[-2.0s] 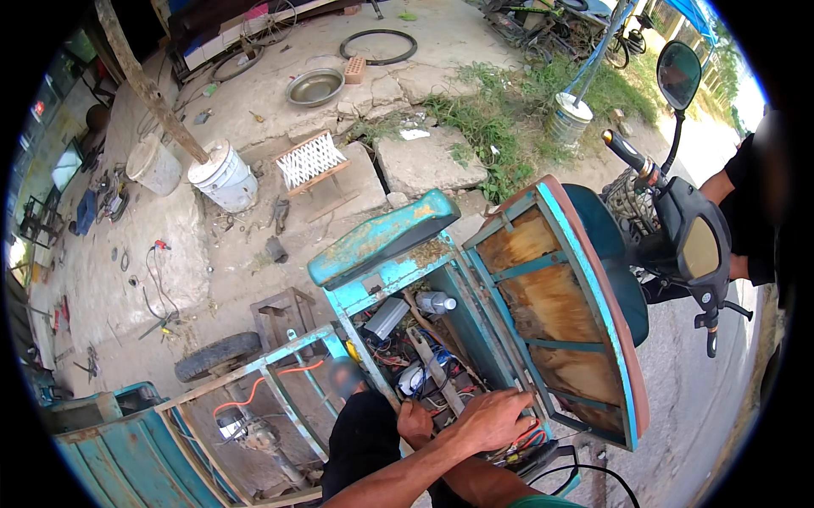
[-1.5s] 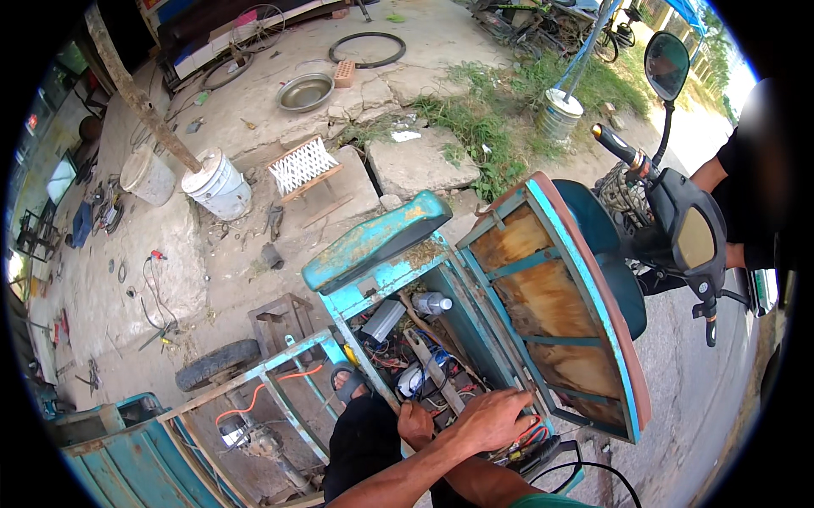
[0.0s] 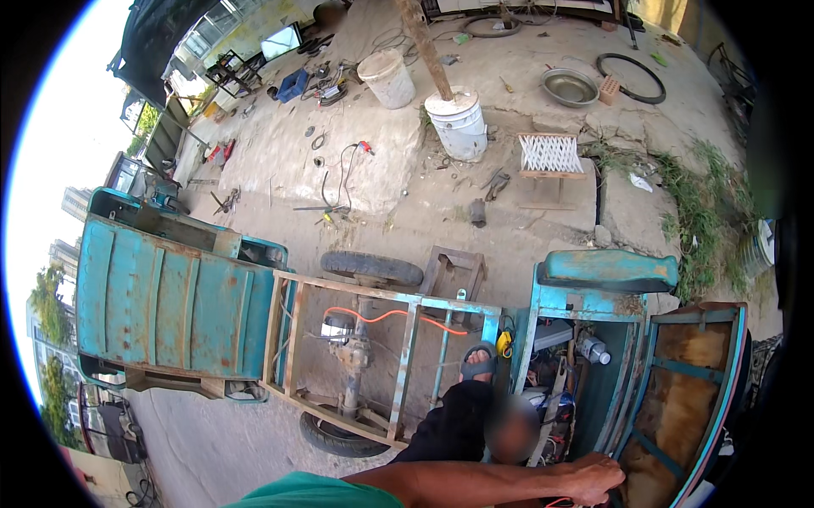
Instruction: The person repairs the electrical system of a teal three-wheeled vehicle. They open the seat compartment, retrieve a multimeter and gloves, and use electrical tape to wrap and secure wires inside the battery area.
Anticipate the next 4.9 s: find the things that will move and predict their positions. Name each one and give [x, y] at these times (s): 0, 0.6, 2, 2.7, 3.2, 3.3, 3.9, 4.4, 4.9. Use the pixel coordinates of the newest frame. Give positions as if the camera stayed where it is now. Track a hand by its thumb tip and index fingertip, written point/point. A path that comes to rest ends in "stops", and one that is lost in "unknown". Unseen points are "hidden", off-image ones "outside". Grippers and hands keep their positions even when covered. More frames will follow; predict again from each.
right hand: [526, 414]/[516, 418] [525, 413]/[515, 417] [519, 414]/[509, 420] [515, 414]/[502, 420] stops

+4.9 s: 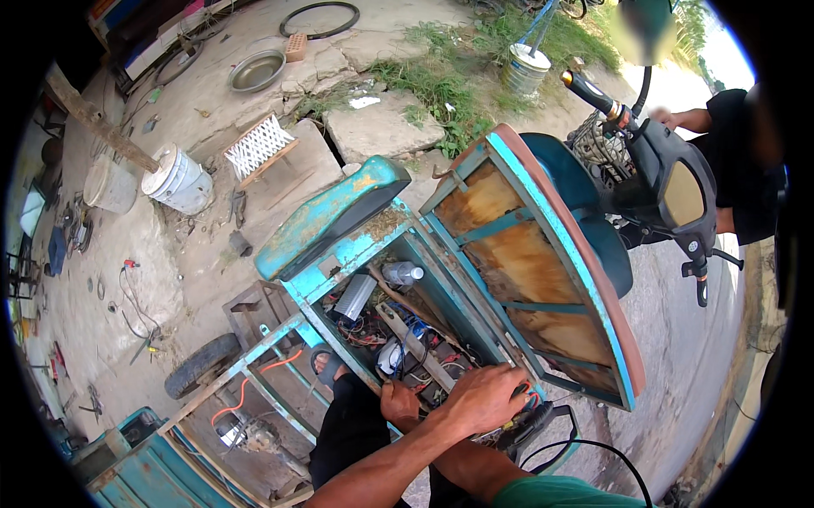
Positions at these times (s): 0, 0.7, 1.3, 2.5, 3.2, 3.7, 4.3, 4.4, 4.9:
left hand: [523, 397]/[518, 380] [509, 388]/[502, 372] [488, 360]/[486, 347] [493, 351]/[487, 338] [517, 366]/[510, 356] [510, 375]/[504, 364] [507, 373]/[500, 357] stops
right hand: [389, 381]/[389, 386] [383, 377]/[391, 374] [490, 386]/[479, 372] [693, 260]/[682, 254] [700, 256]/[688, 241] [688, 250]/[676, 234] [695, 245]/[683, 232] [694, 241]/[682, 228] [722, 205]/[720, 202]

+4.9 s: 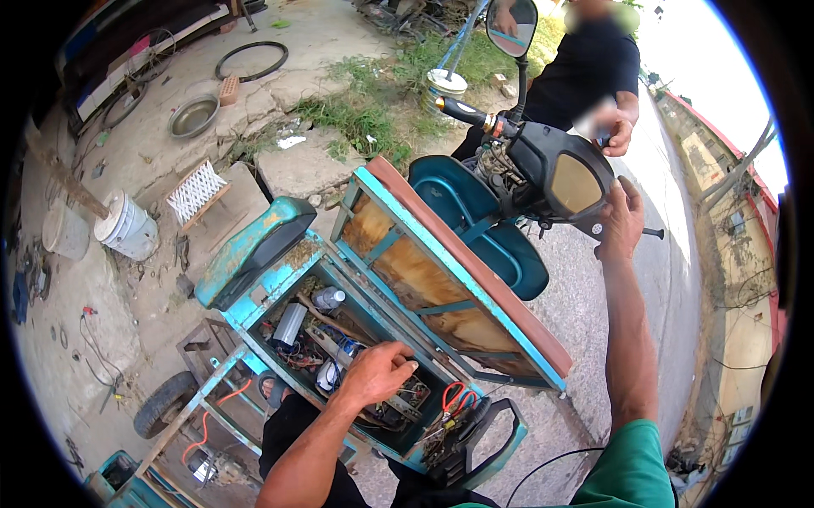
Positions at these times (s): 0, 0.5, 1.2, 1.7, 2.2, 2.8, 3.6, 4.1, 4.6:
roll of black electrical tape: [602, 136] [584, 157] [337, 349] [308, 342] [317, 347] [324, 357] [302, 353] [306, 354] hidden
left hand: [414, 366]/[408, 357] [413, 363]/[406, 352] [274, 362]/[277, 353] [311, 364]/[303, 345] [314, 354]/[310, 344] [322, 360]/[320, 350] [301, 350]/[301, 340] [303, 351]/[305, 339] [298, 359]/[301, 356]
right hand: [612, 181]/[613, 179] [568, 160]/[592, 156] [346, 355]/[357, 360] [319, 346]/[329, 351] [327, 350]/[326, 338] [335, 347]/[336, 348] [323, 348]/[319, 358] [318, 350]/[314, 354] [301, 367]/[301, 367]

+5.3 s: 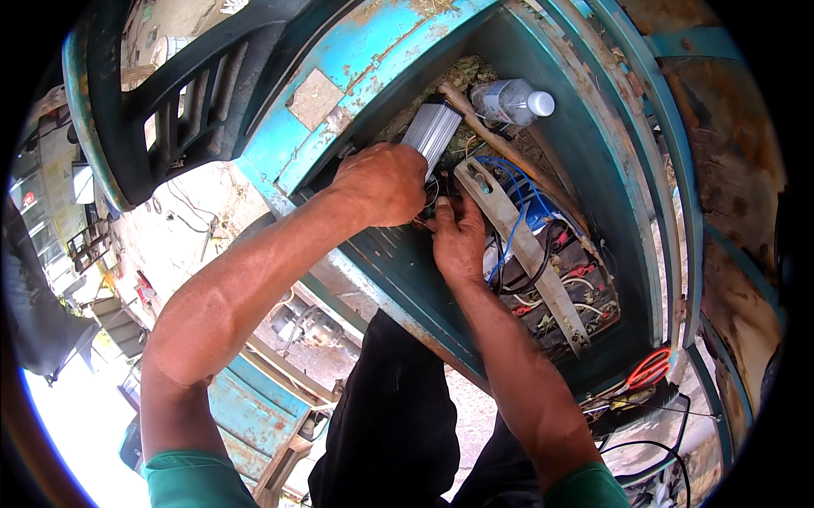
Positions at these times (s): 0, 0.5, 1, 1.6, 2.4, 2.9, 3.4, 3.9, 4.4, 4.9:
bundle of thin multicolored wires: [430, 206] [410, 205] stops
left hand: [406, 188]/[406, 189] [405, 165]/[395, 167] [431, 176]/[427, 180] [405, 176]/[402, 173] [428, 181]/[426, 181] [423, 180]/[422, 181] [422, 179]/[420, 177] [422, 181]/[419, 175] [440, 178]/[427, 180] [443, 185]/[430, 176]
right hand: [439, 201]/[446, 189] [429, 193]/[432, 181] [427, 199]/[431, 185] [430, 186]/[430, 184] [421, 189]/[420, 181] [428, 187]/[421, 177] [431, 186]/[421, 191] [427, 187]/[421, 175] [424, 185]/[420, 178] [416, 195]/[419, 192]

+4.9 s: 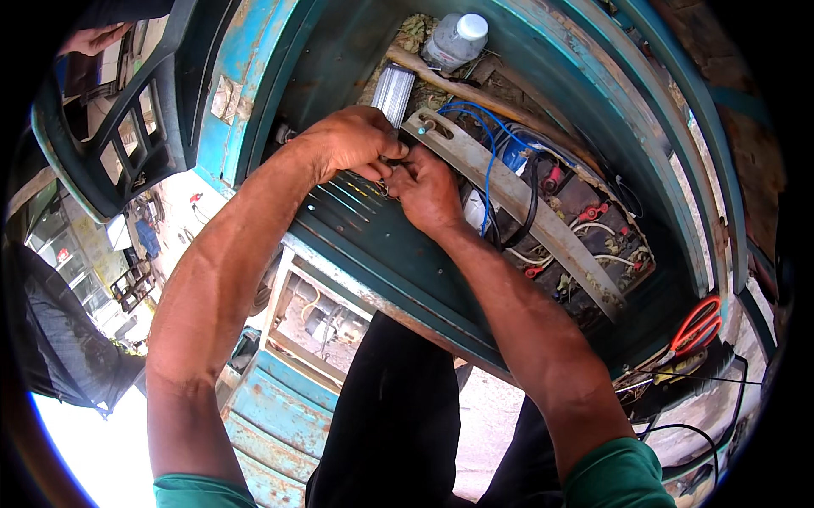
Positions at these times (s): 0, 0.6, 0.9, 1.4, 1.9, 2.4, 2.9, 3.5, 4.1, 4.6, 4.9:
left hand: [405, 148]/[396, 143] [387, 126]/[373, 138] [388, 131]/[377, 128] [394, 165]/[371, 150] [398, 167]/[367, 155] [399, 169]/[376, 152] [397, 130]/[388, 147] [401, 140]/[380, 150] [385, 137]/[375, 142] [382, 137]/[370, 146] [376, 140]/[364, 155]
right hand: [389, 166]/[393, 163] [395, 165]/[393, 160] [401, 153]/[396, 153] [399, 155]/[395, 153] [398, 154]/[398, 150] [400, 159]/[396, 155] [392, 169]/[390, 159] [387, 174]/[380, 165] [384, 169]/[383, 163] [387, 166]/[383, 162] [392, 157]/[390, 154]

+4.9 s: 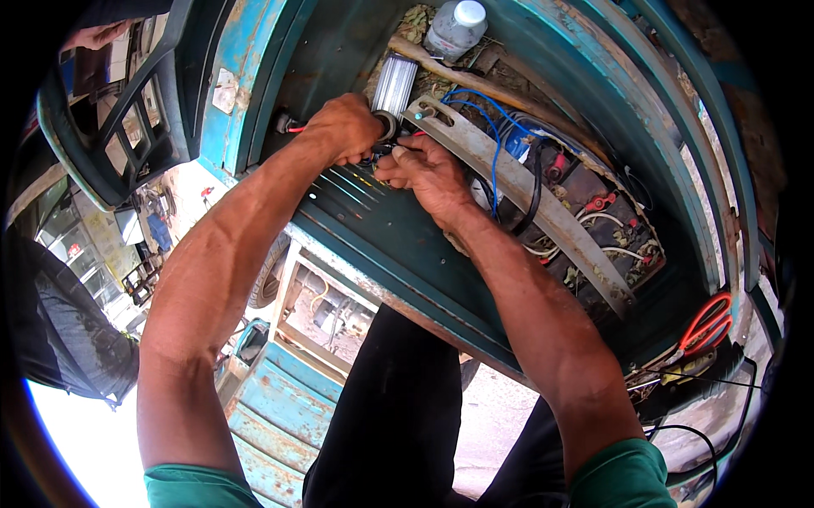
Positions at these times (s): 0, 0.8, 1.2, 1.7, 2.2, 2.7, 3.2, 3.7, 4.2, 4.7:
roll of black electrical tape: [383, 126] [386, 150] [392, 146] hidden hidden hidden [395, 126] [391, 124] hidden hidden
bundle of thin multicolored wires: [376, 159] [392, 176] [394, 174] hidden hidden hidden [382, 160] [379, 166] [388, 170] hidden
left hand: [380, 130]/[368, 144] [389, 151]/[363, 173] [383, 152]/[366, 181] [381, 137]/[389, 131] [375, 133]/[382, 136] [379, 132]/[375, 142] [375, 142]/[401, 109] [372, 144]/[379, 132] [388, 151]/[375, 147] [394, 167]/[395, 136]
right hand: [396, 147]/[394, 143] [409, 139]/[399, 138] [409, 136]/[398, 135] [400, 148]/[390, 148] [396, 151]/[386, 148] [398, 153]/[392, 151] [400, 148]/[392, 153] [397, 150]/[393, 146] [404, 141]/[403, 139] [396, 158]/[396, 148]

